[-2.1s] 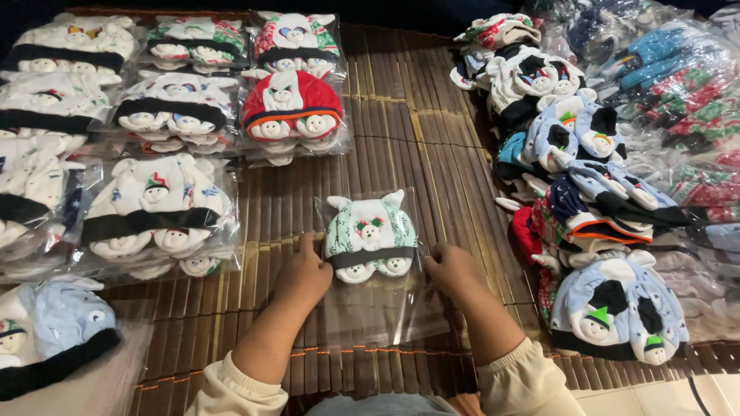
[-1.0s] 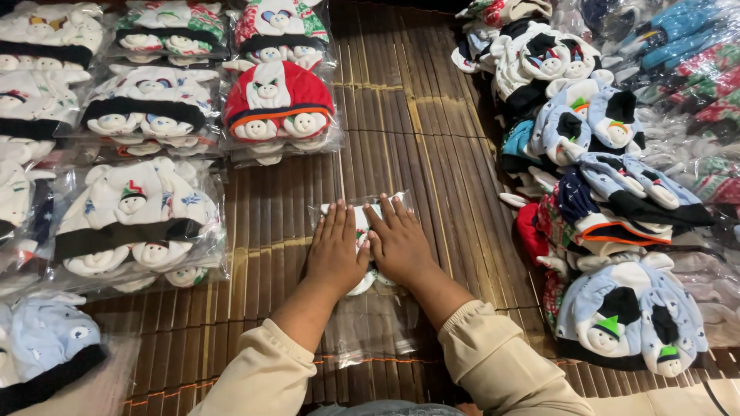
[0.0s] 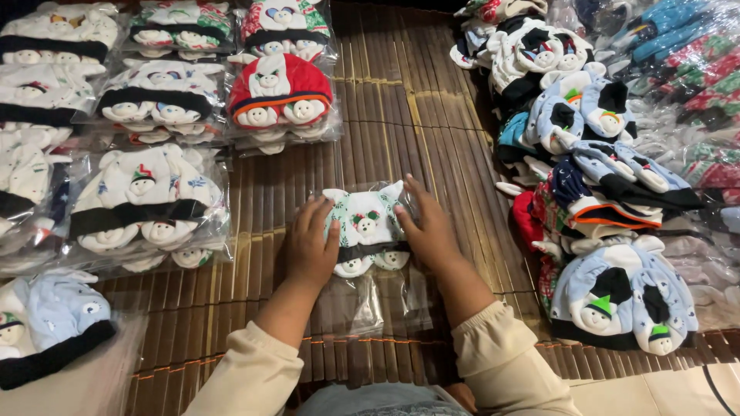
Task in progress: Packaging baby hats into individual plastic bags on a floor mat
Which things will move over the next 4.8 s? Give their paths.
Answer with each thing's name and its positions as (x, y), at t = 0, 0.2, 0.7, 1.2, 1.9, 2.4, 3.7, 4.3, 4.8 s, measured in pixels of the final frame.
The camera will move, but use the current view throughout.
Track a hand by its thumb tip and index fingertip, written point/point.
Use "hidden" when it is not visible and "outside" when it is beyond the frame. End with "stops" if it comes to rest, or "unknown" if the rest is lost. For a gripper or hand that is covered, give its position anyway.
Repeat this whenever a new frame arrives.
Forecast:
left hand: (337, 225)/(335, 204) (312, 244)/(300, 236) (319, 280)/(306, 268) (326, 293)/(325, 290) (318, 279)/(322, 277) (322, 267)/(324, 265) (331, 270)/(327, 273) (323, 267)/(319, 275) (318, 274)/(306, 256)
right hand: (396, 213)/(405, 181) (433, 226)/(432, 222) (431, 266)/(432, 259) (426, 273)/(427, 273) (430, 270)/(433, 268) (439, 258)/(439, 255) (433, 268)/(436, 266) (431, 273)/(435, 273) (429, 272)/(442, 271)

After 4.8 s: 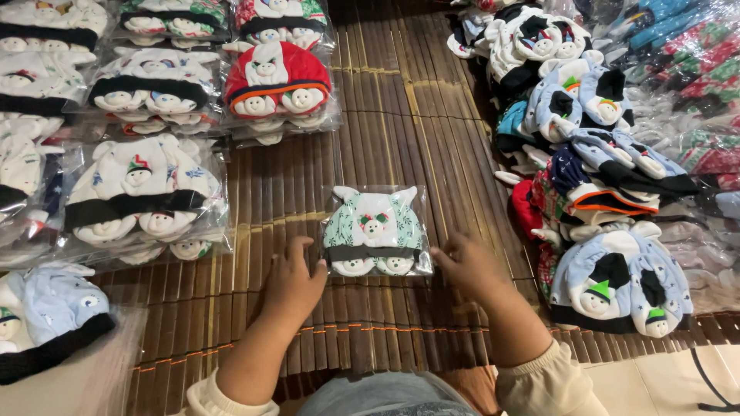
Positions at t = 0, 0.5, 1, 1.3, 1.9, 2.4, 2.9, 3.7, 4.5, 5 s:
left hand: (322, 261)/(311, 243) (371, 216)/(367, 185) (371, 218)/(367, 187) (370, 218)/(370, 190) (369, 218)/(369, 191) (368, 218)/(368, 192) (368, 218)/(367, 191) (368, 221)/(360, 194) (318, 203)/(326, 184) (308, 250)/(307, 261)
right hand: (433, 258)/(445, 258) (378, 218)/(384, 191) (377, 218)/(383, 188) (377, 217)/(382, 191) (375, 216)/(380, 193) (376, 218)/(382, 195) (377, 219)/(383, 193) (376, 220)/(389, 197) (394, 236)/(396, 192) (377, 280)/(365, 242)

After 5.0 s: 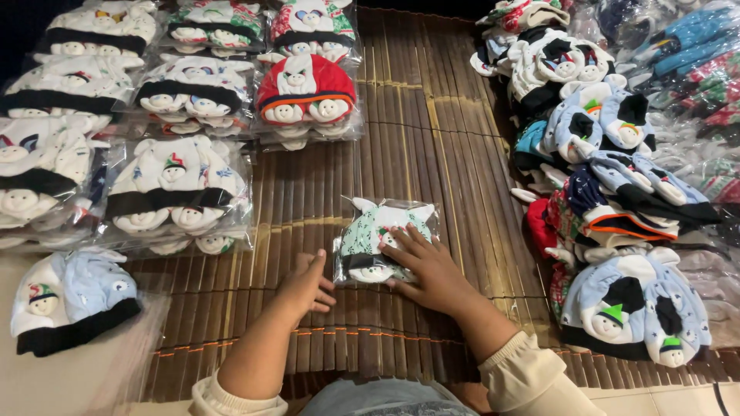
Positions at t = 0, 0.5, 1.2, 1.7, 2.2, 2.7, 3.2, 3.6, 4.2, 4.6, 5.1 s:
bagged green leaf-print baby hat set: (383, 243) (369, 262) (162, 158) (158, 171) (169, 185) (188, 183) stops
light blue baby hat with ears: (635, 302) (635, 302) (635, 302) (635, 302) (635, 302) (635, 302) (635, 302) (664, 314) (689, 311) (564, 235) (397, 243)
light blue baby bootie: (616, 307) (616, 307) (616, 307) (616, 307) (616, 307) (616, 307) (616, 307) (633, 318) (649, 299) (534, 241) (376, 248)
light blue baby bootie: (669, 328) (669, 328) (669, 328) (669, 328) (669, 328) (669, 328) (669, 328) (689, 342) (709, 335) (576, 264) (416, 254)
left hand: (321, 252)/(319, 263) (333, 256)/(331, 241) (96, 155)/(99, 131) (109, 144)/(89, 109) (205, 165)/(174, 137) (239, 150)/(206, 104) (525, 273)/(525, 243) (610, 323)/(589, 308) (629, 285)/(612, 272) (523, 235)/(519, 204) (359, 246)/(356, 223)
right hand: (387, 284)/(378, 246) (376, 317)/(362, 271) (386, 290)/(384, 250) (386, 293)/(387, 249) (386, 294)/(385, 250) (434, 283)/(431, 245) (708, 293)/(737, 271) (705, 329)/(737, 325) (734, 316)/outside (598, 255)/(611, 242) (427, 243)/(436, 221)

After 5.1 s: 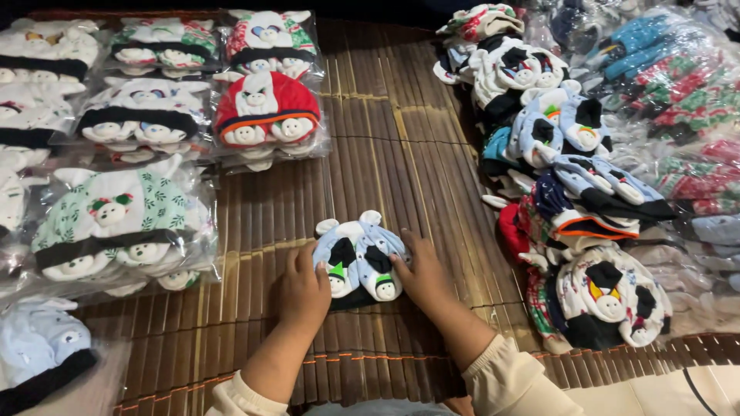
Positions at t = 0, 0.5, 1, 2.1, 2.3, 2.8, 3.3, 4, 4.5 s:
light blue baby bootie: (339, 266) (332, 268) (318, 262) (273, 258) stops
light blue baby bootie: (380, 269) (378, 268) (386, 261) (447, 249) stops
left hand: (321, 265)/(317, 242) (352, 287)/(342, 247) (312, 274)/(317, 245) (340, 304)/(348, 272) (343, 299)/(347, 264) (334, 268)/(339, 263) (336, 288)/(345, 275) (352, 299)/(365, 272) (353, 299)/(365, 277)
right hand: (392, 257)/(400, 234) (358, 300)/(355, 258) (399, 282)/(381, 251) (393, 296)/(384, 267) (401, 285)/(387, 263) (396, 279)/(379, 258) (409, 287)/(384, 267) (362, 233)/(364, 212) (329, 241)/(327, 226)

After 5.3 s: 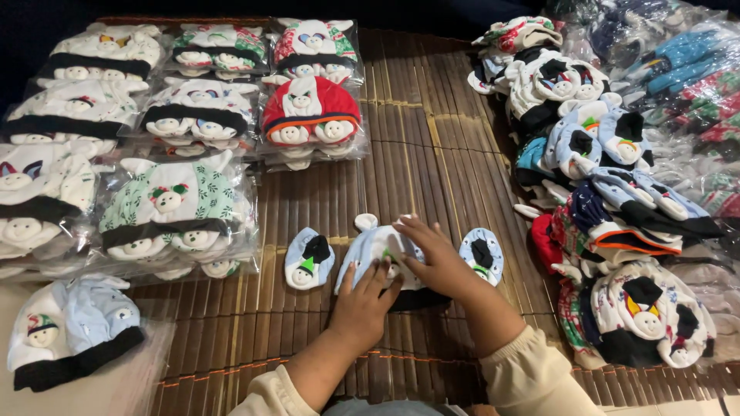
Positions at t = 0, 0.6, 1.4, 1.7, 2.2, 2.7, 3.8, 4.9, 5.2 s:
light blue baby hat with ears: (391, 266) (394, 265) (399, 264) (402, 263) (401, 260) (402, 256) (392, 265) (403, 257) (393, 264)
light blue baby bootie: (309, 259) (309, 259) (309, 259) (309, 259) (309, 259) (309, 259) (309, 259) (329, 238) (417, 235)
light blue baby bootie: (482, 257) (479, 259) (496, 269) (487, 264) (416, 280) hidden (433, 299) stops
left hand: (387, 303)/(399, 278) (385, 303)/(399, 276) (407, 298)/(406, 277) (409, 273)/(408, 266) (405, 255)/(407, 244) (415, 273)/(421, 256) (368, 294)/(384, 273) (363, 301)/(369, 285) (372, 297)/(380, 271)
right hand: (405, 262)/(396, 228) (477, 307)/(475, 260) (516, 275)/(512, 250) (496, 277)/(502, 262) (412, 324)/(399, 296) (426, 301)/(420, 284) (427, 293)/(417, 273) (335, 247)/(331, 232) (435, 244)/(426, 232)

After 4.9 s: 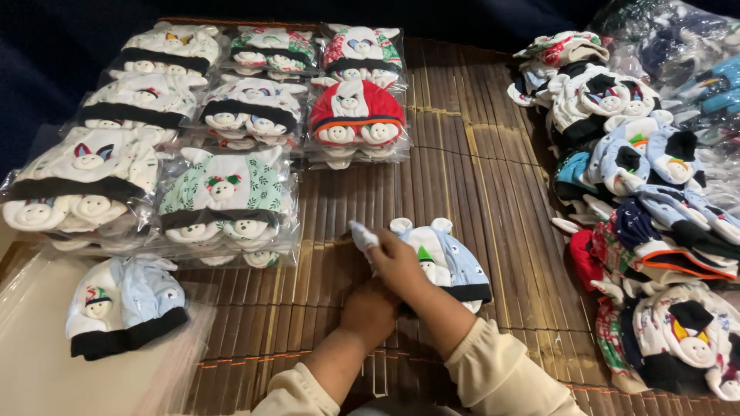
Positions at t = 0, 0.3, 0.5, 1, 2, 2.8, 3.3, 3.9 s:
light blue baby bootie: (367, 242) (454, 245) (487, 261) (459, 278) (415, 301) (407, 306) stops
left hand: (394, 306)/(401, 291) (406, 302)/(416, 277) (410, 304)/(416, 279) (413, 270)/(413, 260) (403, 282)/(409, 254) (392, 287)/(400, 269) (388, 301)/(386, 286) (384, 300)/(381, 280)
right hand: (373, 250)/(369, 235) (472, 255)/(463, 243) (511, 269)/(502, 256) (460, 303)/(471, 268) (413, 313)/(414, 293) (404, 328)/(414, 308) (408, 328)/(409, 308) (476, 303)/(473, 283)

